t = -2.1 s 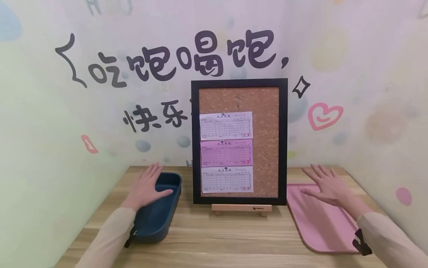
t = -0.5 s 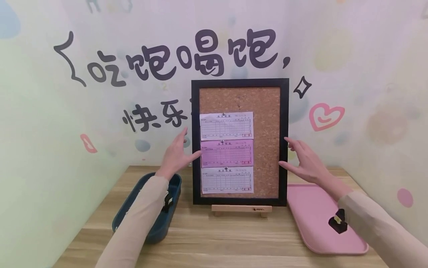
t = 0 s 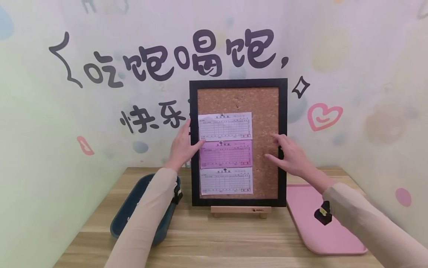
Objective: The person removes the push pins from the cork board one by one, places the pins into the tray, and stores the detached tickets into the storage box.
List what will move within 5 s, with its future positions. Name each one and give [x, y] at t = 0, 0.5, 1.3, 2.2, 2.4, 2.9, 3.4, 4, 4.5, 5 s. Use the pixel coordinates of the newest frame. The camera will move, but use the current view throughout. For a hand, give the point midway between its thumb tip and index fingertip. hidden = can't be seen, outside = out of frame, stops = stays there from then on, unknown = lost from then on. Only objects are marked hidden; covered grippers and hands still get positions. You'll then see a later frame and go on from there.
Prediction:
right hand: [267, 146] [254, 142] [237, 131] [230, 119] [228, 118] [225, 117] stops

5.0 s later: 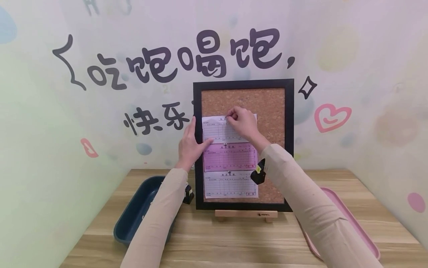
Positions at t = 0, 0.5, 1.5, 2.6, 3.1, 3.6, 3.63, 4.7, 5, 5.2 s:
small dark push pin: [227, 116] [226, 117] [226, 116] [228, 119] [231, 126] [232, 131] [232, 131] [233, 135] stops
left hand: [203, 128] [203, 128] [203, 128] [200, 124] [204, 120] [209, 119] [209, 119] [210, 124] [209, 125] [206, 121]
right hand: [227, 117] [227, 118] [227, 117] [229, 120] [231, 129] [232, 134] [232, 134] [234, 138] stops

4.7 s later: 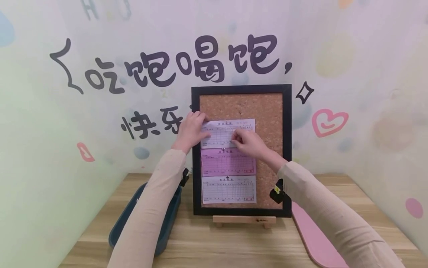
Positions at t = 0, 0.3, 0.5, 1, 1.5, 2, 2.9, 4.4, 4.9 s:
white paper ticket: [228, 134] [229, 135] [228, 134] [228, 134] [226, 134] [222, 132] [197, 141] [150, 185] [151, 202]
small dark push pin: [231, 139] [232, 139] [232, 139] [232, 140] [234, 140] [241, 142] [264, 155] [302, 193] [315, 208]
left hand: [209, 128] [207, 129] [204, 126] [201, 126] [199, 127] [193, 127] [166, 143] [124, 195] [127, 210]
right hand: [232, 142] [232, 142] [232, 142] [233, 142] [234, 143] [241, 145] [263, 158] [301, 196] [315, 208]

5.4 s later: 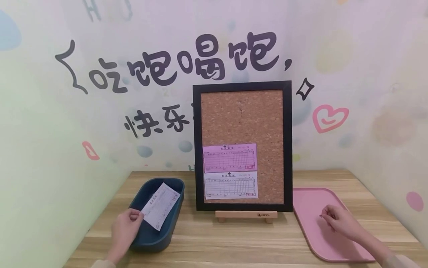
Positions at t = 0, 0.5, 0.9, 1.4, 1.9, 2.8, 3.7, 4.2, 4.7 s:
white paper ticket: [160, 206] [162, 211] [163, 212] [163, 212] [162, 197] stops
small dark push pin: [320, 215] [321, 226] [320, 225] [320, 225] [318, 223] [318, 223] hidden hidden hidden
left hand: [141, 213] [144, 220] [145, 223] [146, 225] [146, 225] [183, 175] [200, 149] [201, 148] [202, 152]
right hand: [321, 215] [319, 226] [319, 225] [320, 225] [320, 226] [302, 192] [254, 164] [239, 156] [228, 150]

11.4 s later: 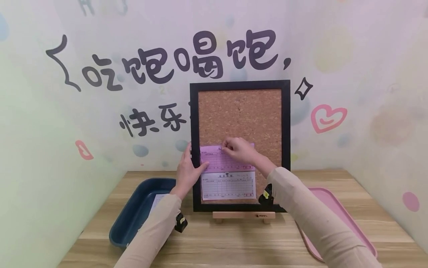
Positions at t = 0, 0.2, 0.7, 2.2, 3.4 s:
small dark push pin: [221, 147] [221, 149] [230, 153] [239, 159] [238, 160]
left hand: [199, 152] [199, 152] [200, 152] [210, 149] [211, 151]
right hand: [223, 149] [223, 150] [230, 155] [238, 162] [238, 163]

